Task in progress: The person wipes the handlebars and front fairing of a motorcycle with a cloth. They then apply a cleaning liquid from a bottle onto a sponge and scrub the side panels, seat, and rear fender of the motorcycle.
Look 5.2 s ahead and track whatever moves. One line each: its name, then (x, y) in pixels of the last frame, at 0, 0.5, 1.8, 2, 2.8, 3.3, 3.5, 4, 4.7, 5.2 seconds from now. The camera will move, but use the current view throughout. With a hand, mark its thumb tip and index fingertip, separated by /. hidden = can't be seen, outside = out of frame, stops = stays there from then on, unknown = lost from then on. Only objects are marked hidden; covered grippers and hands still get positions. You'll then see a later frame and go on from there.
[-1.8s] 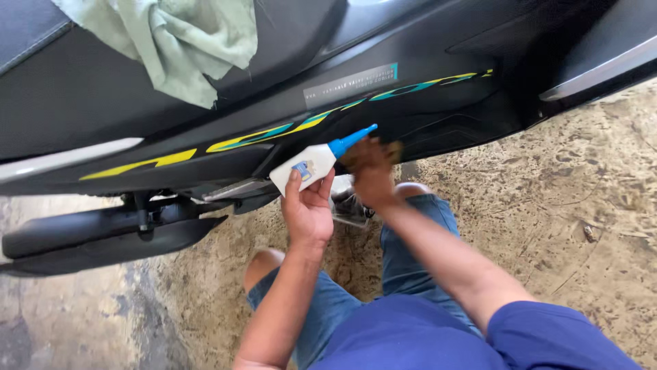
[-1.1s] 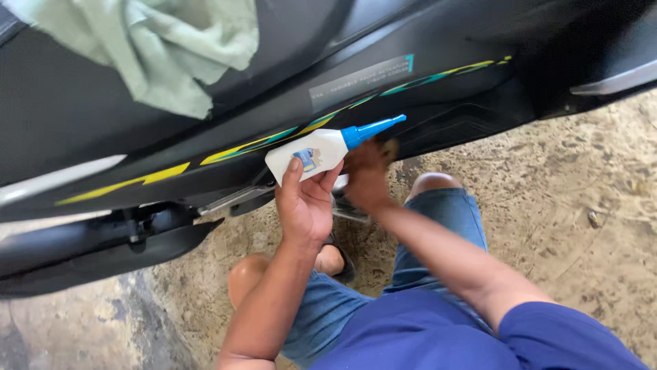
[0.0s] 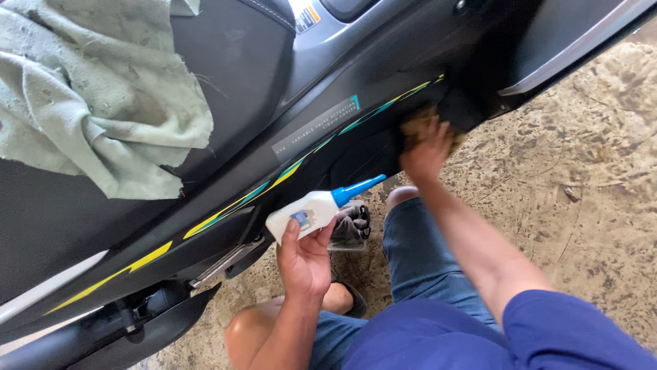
white squeeze bottle with blue nozzle: (309, 214) (297, 206) (293, 205) (292, 201) (231, 223) (223, 230) (214, 228) (223, 232) (224, 230) (212, 239)
flat brown sponge: (429, 128) (357, 165) (445, 98) (348, 156) (302, 199) (294, 212) (319, 170) (341, 137) (348, 94) (360, 85)
left hand: (292, 220)/(296, 204) (303, 215)/(283, 206) (269, 222)/(281, 200) (269, 218)/(280, 196) (210, 248)/(218, 218) (206, 256)/(211, 224) (198, 255)/(202, 221) (203, 262)/(206, 226) (203, 260)/(208, 226) (190, 265)/(197, 229)
right hand: (406, 143)/(417, 121) (376, 152)/(353, 149) (423, 100)/(430, 98) (335, 168)/(337, 163) (295, 221)/(299, 197) (270, 241)/(273, 219) (297, 204)/(302, 182) (320, 170)/(328, 142) (328, 136)/(329, 105) (336, 119)/(336, 85)

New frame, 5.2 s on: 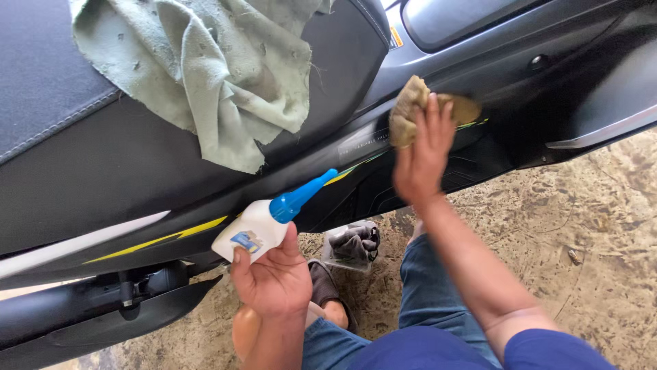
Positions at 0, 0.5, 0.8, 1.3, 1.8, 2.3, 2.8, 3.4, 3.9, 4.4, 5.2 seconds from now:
white squeeze bottle with blue nozzle: (258, 228) (278, 220) (320, 207) (368, 200) (425, 173) (607, 66) (656, 41) outside (541, 53) outside (552, 81)
flat brown sponge: (426, 110) (479, 113) (429, 124) (480, 122) (477, 122) outside outside outside outside outside outside
left hand: (235, 250)/(243, 216) (254, 242)/(264, 210) (298, 222)/(306, 197) (344, 209)/(354, 189) (399, 186)/(408, 164) (582, 76)/(573, 58) (647, 51)/(630, 34) outside (530, 63)/(527, 48) outside (535, 89)/(540, 74)
right hand: (395, 136)/(402, 105) (431, 124)/(450, 106) (411, 149)/(446, 127) (451, 140)/(468, 119) (487, 140)/(477, 123) outside outside outside outside outside outside

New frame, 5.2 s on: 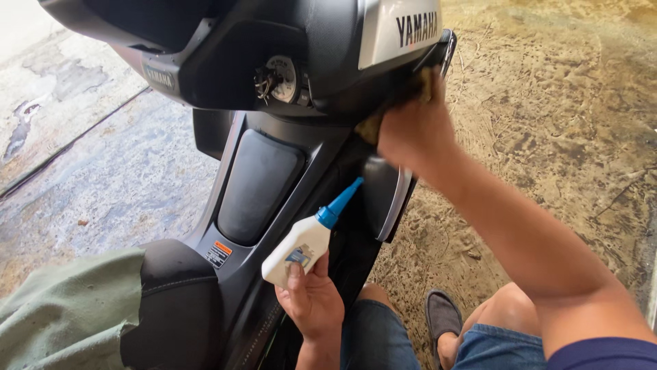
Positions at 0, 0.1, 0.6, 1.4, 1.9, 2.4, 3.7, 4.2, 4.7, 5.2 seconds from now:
white squeeze bottle with blue nozzle: (302, 247) (301, 258) (264, 268) (242, 298) (262, 285) (272, 285) (281, 280) (294, 268) (308, 258) (320, 262)
flat brown sponge: (395, 111) (396, 106) (366, 133) (290, 156) (344, 139) (346, 290) (382, 223) (390, 217) (412, 77) (400, 83)
left hand: (293, 267)/(292, 245) (293, 273)/(293, 250) (251, 293)/(256, 263) (232, 321)/(231, 293) (252, 306)/(255, 280) (264, 301)/(267, 275) (270, 302)/(276, 271) (287, 290)/(287, 260) (303, 283)/(296, 255) (315, 284)/(305, 258)
right hand: (371, 131)/(387, 123) (372, 128)/(388, 133) (351, 172)/(359, 142) (280, 205)/(278, 171) (367, 162)/(366, 138) (360, 273)/(357, 268) (362, 230)/(365, 219) (382, 236)/(377, 225) (393, 113)/(394, 95) (385, 107)/(389, 91)

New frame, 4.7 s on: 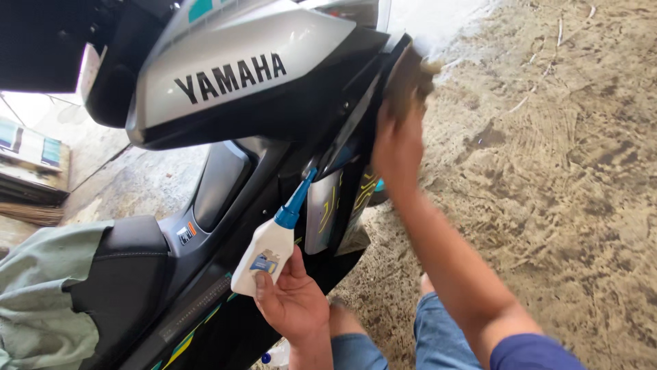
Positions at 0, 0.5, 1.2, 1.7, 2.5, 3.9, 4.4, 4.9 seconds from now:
white squeeze bottle with blue nozzle: (268, 253) (280, 259) (363, 237) (367, 242) (277, 286) (309, 292) (283, 338) (274, 359)
flat brown sponge: (410, 81) (410, 85) (422, 178) (427, 184) (394, 190) (350, 278) (331, 280) (327, 288)
left hand: (255, 276)/(259, 247) (266, 279)/(269, 252) (366, 250)/(341, 232) (371, 253)/(348, 236) (272, 303)/(270, 278) (304, 312)/(294, 295) (278, 367)/(275, 343) outside/(264, 361)
right hand: (381, 119)/(391, 99) (389, 110)/(398, 92) (449, 182)/(417, 168) (461, 183)/(426, 168) (377, 203)/(384, 186) (360, 259)/(344, 260) (337, 266)/(331, 270) (325, 294)/(324, 291)

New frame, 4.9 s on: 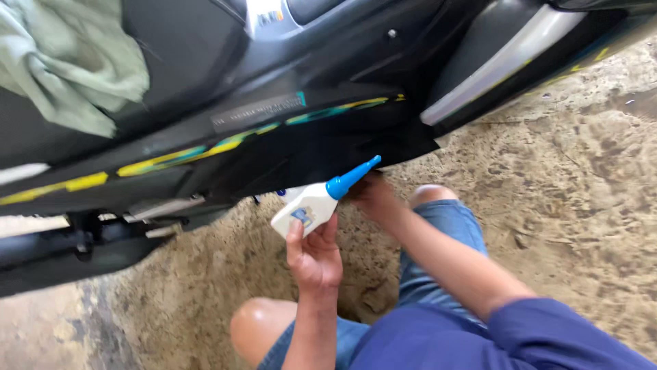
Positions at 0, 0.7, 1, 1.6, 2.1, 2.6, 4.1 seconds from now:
white squeeze bottle with blue nozzle: (310, 208) (275, 212) (251, 203) (200, 214) (170, 214) (162, 226) (143, 233)
flat brown sponge: (362, 184) (381, 142) (284, 165) (288, 154) (260, 170) (281, 169) (263, 46)
left hand: (294, 224)/(299, 203) (259, 225)/(264, 207) (237, 216)/(244, 200) (184, 227)/(196, 209) (151, 225)/(166, 205) (138, 238)/(157, 216) (127, 250)/(135, 228)
right hand: (359, 188)/(358, 185) (369, 161)/(373, 149) (297, 199)/(295, 177) (281, 173)/(288, 154) (246, 191)/(252, 174) (274, 178)/(284, 168) (257, 86)/(259, 69)

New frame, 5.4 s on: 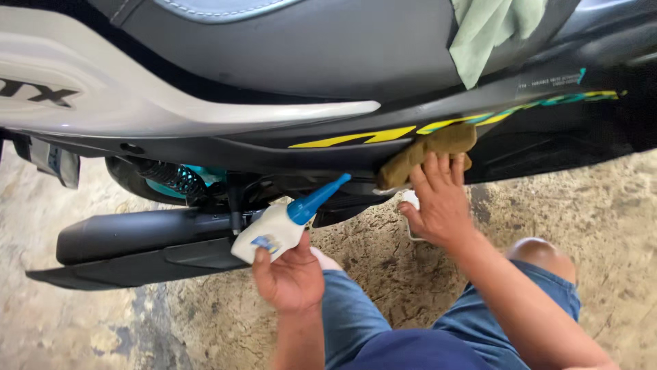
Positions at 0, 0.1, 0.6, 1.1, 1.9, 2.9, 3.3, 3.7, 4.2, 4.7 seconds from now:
white squeeze bottle with blue nozzle: (273, 228) (276, 224) (261, 226) (276, 250) (206, 251) (162, 256) (172, 253) (231, 251) (261, 244) (280, 234)
flat brown sponge: (427, 153) (400, 157) (421, 165) (425, 169) (370, 176) (334, 174) (309, 178) (393, 190) (450, 222) (365, 209)
silver folding passenger footpeg: (388, 189) (388, 189) (388, 189) (388, 189) (388, 189) (388, 189) (388, 189) (388, 189) (416, 238) (442, 228)
left hand: (258, 253)/(258, 220) (257, 247)/(262, 213) (253, 247)/(246, 218) (291, 256)/(262, 229) (207, 265)/(173, 248) (140, 283)/(150, 242) (154, 281)/(170, 239) (209, 268)/(222, 238) (239, 260)/(251, 228) (260, 247)/(272, 219)
right hand: (386, 199)/(402, 161) (358, 209)/(371, 168) (380, 197)/(419, 159) (381, 198)/(416, 166) (336, 209)/(360, 178) (314, 206)/(298, 180) (276, 221)/(291, 182) (359, 215)/(376, 200) (418, 228)/(427, 219) (357, 229)/(350, 225)

